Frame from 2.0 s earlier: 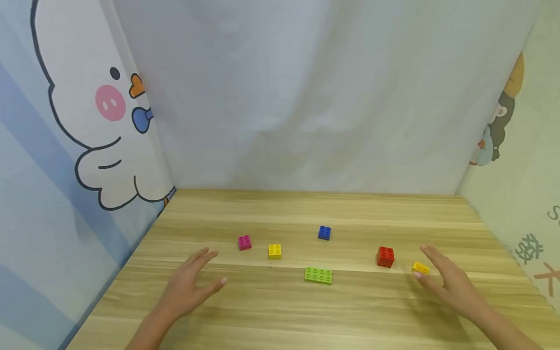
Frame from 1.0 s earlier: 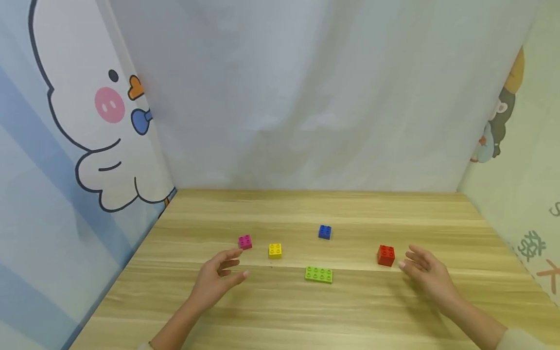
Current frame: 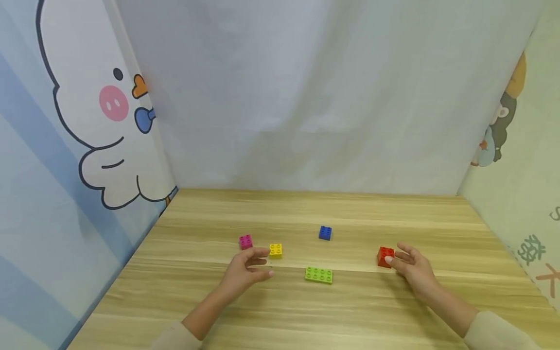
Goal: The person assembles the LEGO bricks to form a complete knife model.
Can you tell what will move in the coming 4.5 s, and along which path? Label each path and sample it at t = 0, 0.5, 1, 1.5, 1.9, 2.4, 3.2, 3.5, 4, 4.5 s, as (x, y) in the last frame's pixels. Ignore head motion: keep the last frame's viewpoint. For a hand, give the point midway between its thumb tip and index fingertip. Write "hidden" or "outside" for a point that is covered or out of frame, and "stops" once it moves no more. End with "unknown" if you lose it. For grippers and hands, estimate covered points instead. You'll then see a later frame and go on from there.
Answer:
red LEGO brick: (385, 257) (385, 257) (385, 257) (385, 257) (385, 256) (385, 256) (385, 256) (385, 255) (379, 257) (366, 260)
lime green LEGO plate: (318, 275) (318, 275) (318, 275) (318, 275) (318, 275) (318, 275) (319, 273) (318, 266) (311, 263) (306, 256)
left hand: (268, 256) (277, 258) (286, 256) (296, 259) (304, 261) (307, 268) (306, 265) (305, 261) (299, 259) (294, 252)
right hand: (383, 245) (379, 250) (377, 253) (377, 254) (377, 253) (377, 254) (377, 252) (376, 251) (371, 252) (358, 252)

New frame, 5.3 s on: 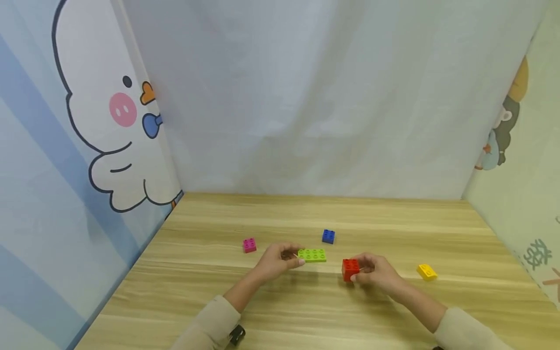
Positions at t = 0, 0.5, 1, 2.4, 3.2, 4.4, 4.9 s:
red LEGO brick: (350, 269) (341, 272) (332, 273) (324, 275) stops
lime green LEGO plate: (312, 255) (319, 257) (321, 260) (323, 263) stops
left hand: (299, 251) (306, 252) (308, 253) (311, 257) (315, 259) stops
right hand: (343, 264) (334, 265) (327, 266) (322, 266) stops

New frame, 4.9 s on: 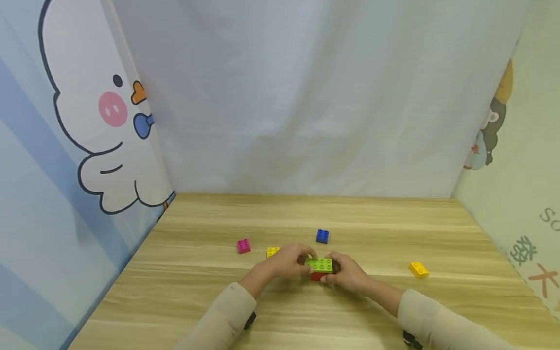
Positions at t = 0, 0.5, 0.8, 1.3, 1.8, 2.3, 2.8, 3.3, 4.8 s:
right hand: (316, 266) (316, 266) (319, 260) (322, 257) (323, 247) (321, 237) (319, 230) (319, 226) (318, 232)

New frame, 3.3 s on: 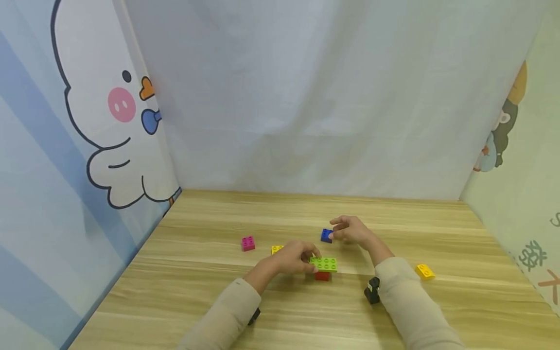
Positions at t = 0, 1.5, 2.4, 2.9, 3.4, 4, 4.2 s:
right hand: (324, 225) (323, 232) (326, 231) (327, 233) (328, 234) (326, 237) (324, 240)

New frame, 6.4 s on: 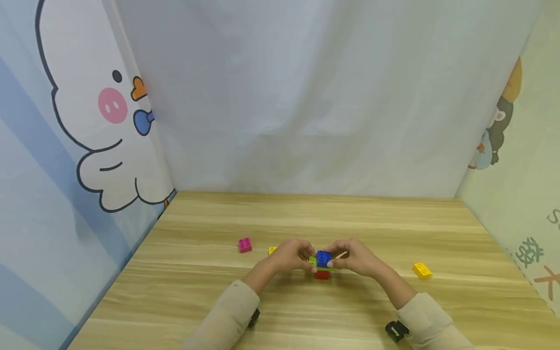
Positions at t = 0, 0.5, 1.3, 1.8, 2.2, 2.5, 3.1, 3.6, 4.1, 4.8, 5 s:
left hand: (310, 258) (310, 259) (311, 259) (311, 259) (310, 259) (310, 259) (310, 258) (307, 260) (301, 259) (288, 257) (284, 256)

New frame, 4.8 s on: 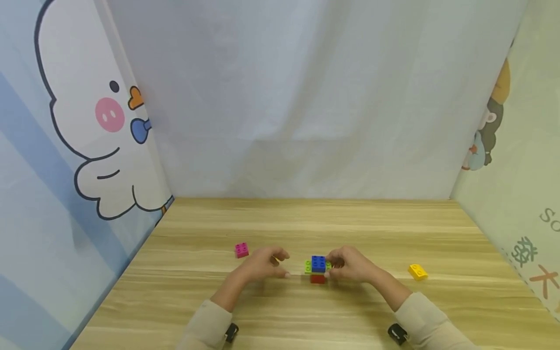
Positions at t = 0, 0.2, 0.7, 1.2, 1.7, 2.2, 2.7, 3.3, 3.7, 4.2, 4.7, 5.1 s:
square yellow LEGO brick: (275, 260) (275, 260) (275, 260) (275, 260) (275, 260) (271, 258) (270, 257) (271, 255) (273, 251) (278, 253) (284, 253) (290, 254)
left hand: (285, 261) (281, 260) (275, 260) (269, 254) (269, 251) (269, 254) (267, 255) (269, 252) (270, 250) (275, 250) (281, 251) (286, 252)

